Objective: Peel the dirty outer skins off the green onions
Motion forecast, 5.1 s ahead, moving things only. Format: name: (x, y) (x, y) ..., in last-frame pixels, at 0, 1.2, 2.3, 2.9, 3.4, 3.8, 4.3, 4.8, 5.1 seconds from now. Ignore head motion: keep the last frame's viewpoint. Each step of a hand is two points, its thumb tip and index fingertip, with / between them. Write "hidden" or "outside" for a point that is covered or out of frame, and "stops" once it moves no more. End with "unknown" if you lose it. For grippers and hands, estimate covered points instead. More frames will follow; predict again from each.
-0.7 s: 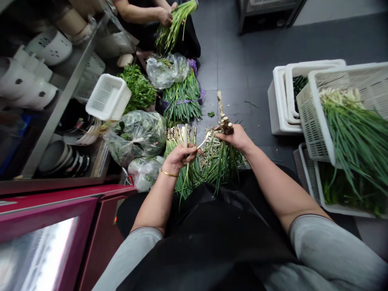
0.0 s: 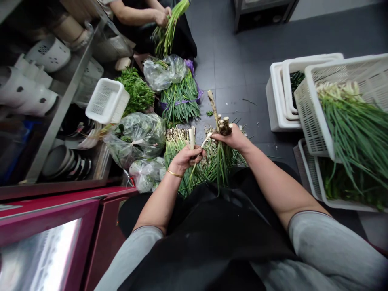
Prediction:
bunch of unpeeled green onions: (222, 141) (215, 140) (246, 137) (246, 141) (221, 150) (235, 138) (220, 140) (219, 140) (214, 142)
bunch of peeled green onions: (190, 158) (184, 150) hidden (172, 136) (193, 137) (172, 141) (198, 152) (187, 151) (188, 149)
left hand: (201, 150)/(204, 154) (199, 138)/(197, 141) unknown
right hand: (210, 136)/(214, 138) (205, 145)/(209, 143) (238, 142)/(244, 142) (237, 146)/(246, 147) (216, 150)/(217, 149) (224, 127)/(221, 124) (210, 129)/(207, 127) (204, 136)/(206, 135) (201, 139)/(203, 139)

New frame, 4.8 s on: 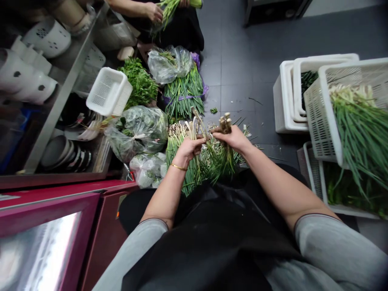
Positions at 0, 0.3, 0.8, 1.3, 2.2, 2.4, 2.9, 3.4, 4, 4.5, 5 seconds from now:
bunch of unpeeled green onions: (227, 140) (220, 141) (215, 142) (215, 142) (241, 132) (224, 138) (225, 137) (224, 135) (236, 134) (227, 143) (247, 137)
bunch of peeled green onions: (193, 150) (193, 148) (192, 146) (193, 148) (165, 138) (185, 140) (198, 149) (199, 146) (177, 140) (203, 149) (185, 151)
left hand: (209, 139)/(204, 140) (212, 137)/(205, 138) (208, 134)/(201, 135) (208, 135)/(201, 139) (174, 127)/(172, 128) (197, 125)/(197, 128) (212, 141)/(208, 143) (215, 140)/(212, 142) (189, 128)/(189, 128) (223, 146)/(219, 139) (199, 141)/(198, 141)
right hand: (212, 135)/(213, 133) (207, 138)/(209, 137) (210, 141)/(214, 141) (206, 144)/(214, 142) (227, 135)/(228, 133) (212, 141)/(217, 141) (212, 134)/(218, 137) (213, 134)/(220, 136) (225, 123)/(227, 123) (220, 130)/(217, 124) (233, 121)/(230, 117)

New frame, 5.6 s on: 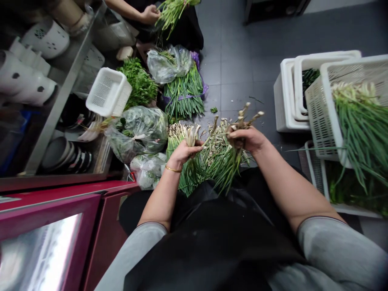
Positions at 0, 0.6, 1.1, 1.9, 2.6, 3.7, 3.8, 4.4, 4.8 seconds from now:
bunch of unpeeled green onions: (237, 144) (233, 139) (224, 141) (245, 133) (236, 135) (224, 137) (225, 138) (221, 138) (219, 140)
left hand: (204, 149)/(203, 144) (197, 147)/(197, 145) (212, 145)/(209, 142) (199, 153)/(197, 151) (204, 151)/(205, 153) (209, 157)/(207, 154) (207, 156)/(208, 152) (207, 144)/(209, 149) (208, 145)/(209, 146)
right hand: (229, 135)/(231, 135) (220, 134)/(224, 131) (209, 137)/(217, 140) (231, 117)/(233, 118) (224, 125)/(227, 124) (212, 134)/(214, 132) (211, 134)/(212, 132) (208, 132)/(209, 128) (204, 134)/(210, 135)

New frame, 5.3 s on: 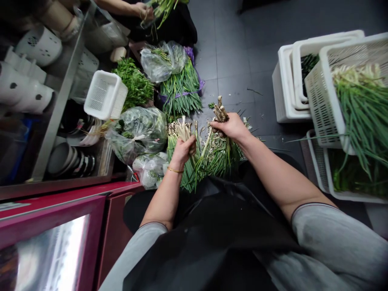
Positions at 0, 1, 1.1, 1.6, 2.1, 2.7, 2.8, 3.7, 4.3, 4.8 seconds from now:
bunch of unpeeled green onions: (223, 129) (214, 134) (214, 134) (204, 147) (225, 127) (224, 133) (222, 135) (237, 122) (217, 136) (205, 147)
left hand: (197, 136)/(197, 141) (203, 141)/(204, 142) (206, 142)/(205, 143) (197, 136)/(194, 136) (199, 139)/(199, 141) (191, 133)/(187, 143) (197, 133)/(194, 141) (201, 143)/(198, 144) (207, 142)/(207, 143) (199, 138)/(199, 136)
right hand: (206, 122)/(214, 125) (204, 131)/(212, 133) (204, 133)/(211, 135) (195, 148)/(204, 148) (206, 125)/(209, 124) (214, 112)/(215, 118) (211, 116)/(210, 118) (221, 114)/(222, 111) (204, 130)/(214, 134) (198, 148)/(206, 146)

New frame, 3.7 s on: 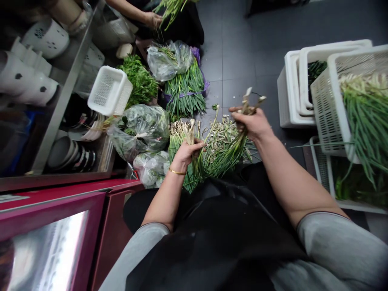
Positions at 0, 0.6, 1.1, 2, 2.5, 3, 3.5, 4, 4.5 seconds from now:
bunch of unpeeled green onions: (244, 125) (223, 138) (210, 148) (256, 130) (240, 129) (243, 124) (230, 141) (226, 136) (217, 149)
bunch of peeled green onions: (190, 151) (195, 150) (190, 149) (187, 154) (183, 151) (176, 146) (206, 149) (194, 148) (190, 146)
left hand: (206, 144)/(203, 145) (213, 144)/(212, 145) (205, 139)/(203, 137) (199, 152)/(199, 150) (191, 140)/(194, 143) (188, 135)/(192, 133) (228, 143)/(223, 135) (208, 137)/(208, 137) (204, 131)/(202, 134)
right hand: (228, 116)/(229, 113) (210, 131)/(220, 136) (202, 149)/(210, 147) (275, 91)/(251, 109) (227, 121)/(230, 120) (233, 111)/(231, 110) (222, 115)/(218, 118) (212, 130)/(213, 128) (207, 153)/(216, 152)

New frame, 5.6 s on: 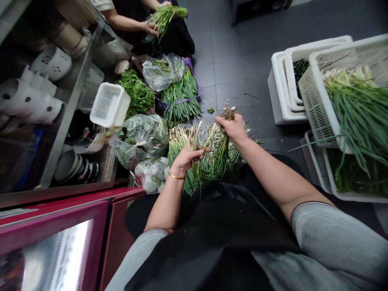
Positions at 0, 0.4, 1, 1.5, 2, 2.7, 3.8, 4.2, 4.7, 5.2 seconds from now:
bunch of unpeeled green onions: (227, 131) (214, 135) (214, 131) (217, 142) (213, 138) (204, 145) (243, 126) (225, 131) (225, 129) (213, 140)
bunch of peeled green onions: (192, 155) (195, 156) (196, 155) (194, 152) (198, 148) (183, 147) (187, 158) stops
left hand: (205, 151)/(206, 150) (210, 155)/(210, 154) (210, 151)/(211, 151) (211, 145)/(208, 142) (209, 138)/(206, 138) (193, 133)/(188, 136) (198, 156)/(196, 154) (200, 158)/(197, 156) (199, 151)/(198, 153) (198, 153)/(199, 156)
right hand: (215, 118)/(219, 120) (199, 131)/(202, 131) (199, 127)/(202, 121) (205, 118)/(203, 120) (200, 125)/(198, 121) (194, 147)/(199, 150) (248, 92)/(246, 103) (209, 124)/(213, 126) (217, 127)/(215, 124) (204, 131)/(211, 137)

